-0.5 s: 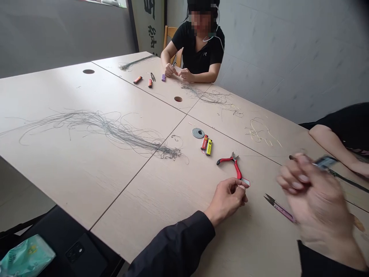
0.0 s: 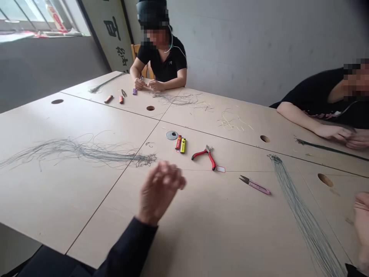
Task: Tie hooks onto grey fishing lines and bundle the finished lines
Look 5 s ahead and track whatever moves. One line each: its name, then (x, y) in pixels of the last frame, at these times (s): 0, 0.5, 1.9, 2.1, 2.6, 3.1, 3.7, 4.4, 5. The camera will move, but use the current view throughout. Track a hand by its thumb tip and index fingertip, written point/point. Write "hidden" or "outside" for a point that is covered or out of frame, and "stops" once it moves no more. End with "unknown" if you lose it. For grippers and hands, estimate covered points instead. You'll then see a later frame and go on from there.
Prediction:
black lighter: (246, 162) (246, 179) (239, 187) (238, 187) (227, 191) (235, 183) (238, 187) (232, 190) (230, 191)
grey fishing line with hook: hidden (180, 191) (168, 189) (168, 190) (169, 189) (168, 183) (165, 185) (168, 185) (168, 186)
left hand: (162, 161)/(166, 176) (146, 165)/(147, 161) (227, 179)/(222, 185) (227, 180)/(223, 183) (219, 169)/(215, 173) (225, 174)/(219, 179) (227, 177)/(221, 181) (230, 178)/(223, 183) (231, 180)/(225, 184)

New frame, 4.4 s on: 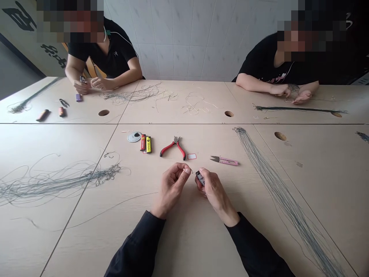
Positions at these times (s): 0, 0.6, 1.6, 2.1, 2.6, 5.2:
black lighter: (200, 178) (199, 178) (286, 167) hidden hidden (153, 131)
grey fishing line with hook: (124, 202) (124, 202) (139, 203) hidden hidden hidden
left hand: (192, 168)/(190, 174) (193, 170)/(191, 174) (197, 174)/(197, 177) (196, 174)/(197, 175) (193, 172)/(195, 174) (188, 176)/(189, 178)
right hand: (200, 166)/(203, 187) (199, 167)/(202, 186) (271, 165)/(267, 170) unknown

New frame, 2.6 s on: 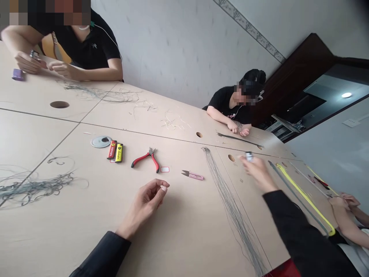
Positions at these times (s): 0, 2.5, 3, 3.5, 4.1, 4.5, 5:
black lighter: hidden (133, 141) (160, 162) (184, 180) (182, 184) (180, 185) (180, 187)
grey fishing line with hook: hidden hidden (169, 170) (189, 163) stops
left hand: (168, 185)/(168, 188) (162, 190)/(162, 192) (162, 187)/(164, 189) (165, 186)/(165, 182) (167, 186)/(165, 186) stops

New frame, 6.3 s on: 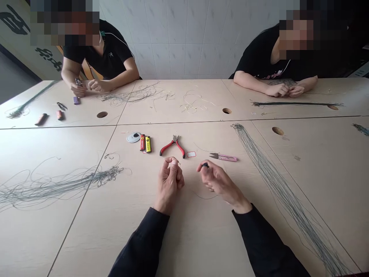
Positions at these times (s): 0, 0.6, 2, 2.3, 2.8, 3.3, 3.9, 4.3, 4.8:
black lighter: (205, 166) (204, 170) (186, 165) (171, 170) (173, 172) (174, 171) (171, 169) (179, 174) (178, 173)
grey fishing line with hook: (205, 198) (208, 206) (221, 162) (213, 153) (204, 151) stops
left hand: (177, 159)/(177, 166) (190, 164)/(189, 170) (186, 166)/(190, 162) (169, 160)/(176, 163) (169, 160)/(179, 174) (169, 160)/(179, 174) (180, 165)/(182, 168) (189, 168)/(189, 162) (188, 169)/(188, 164)
right hand: (199, 171)/(198, 177) (192, 170)/(192, 175) (193, 170)/(192, 160) (200, 164)/(193, 158) (197, 167)/(195, 168) (201, 167)/(200, 170) stops

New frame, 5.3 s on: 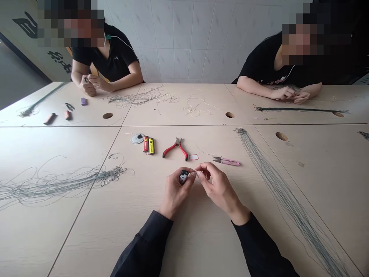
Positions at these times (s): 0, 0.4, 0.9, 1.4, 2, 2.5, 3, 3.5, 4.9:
grey fishing line with hook: (208, 155) (209, 155) (211, 156) (226, 166) (226, 167) stops
left hand: (195, 173)/(194, 175) (192, 171)/(192, 173) (180, 165)/(185, 172) (185, 168)/(187, 184) stops
right hand: (199, 172)/(196, 171) (199, 169)/(198, 173) (206, 167)/(206, 170) (199, 172)/(196, 173) (198, 173)/(197, 174) (198, 174)/(196, 174) (197, 174)/(196, 175) (197, 174)/(196, 175) (198, 172)/(196, 172)

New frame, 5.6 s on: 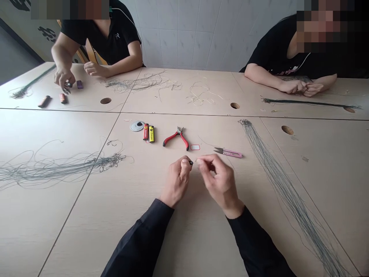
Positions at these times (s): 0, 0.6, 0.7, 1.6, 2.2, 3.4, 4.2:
black lighter: (190, 162) (182, 165) (183, 166) (180, 164) (180, 164) (178, 163) (176, 160)
grey fishing line with hook: (226, 158) (213, 148) (212, 149) (208, 148) (208, 146) hidden hidden
left hand: (185, 156)/(186, 171) (192, 163)/(193, 163) (196, 163)/(195, 166) (193, 161)/(193, 165) (192, 160)/(192, 167) (191, 160)/(189, 164) (175, 153)/(185, 157)
right hand: (210, 157)/(208, 158) (200, 159)/(200, 164) (200, 160)/(199, 165) (201, 161)/(198, 164) (200, 162)/(197, 164) outside (248, 110)/(242, 110)

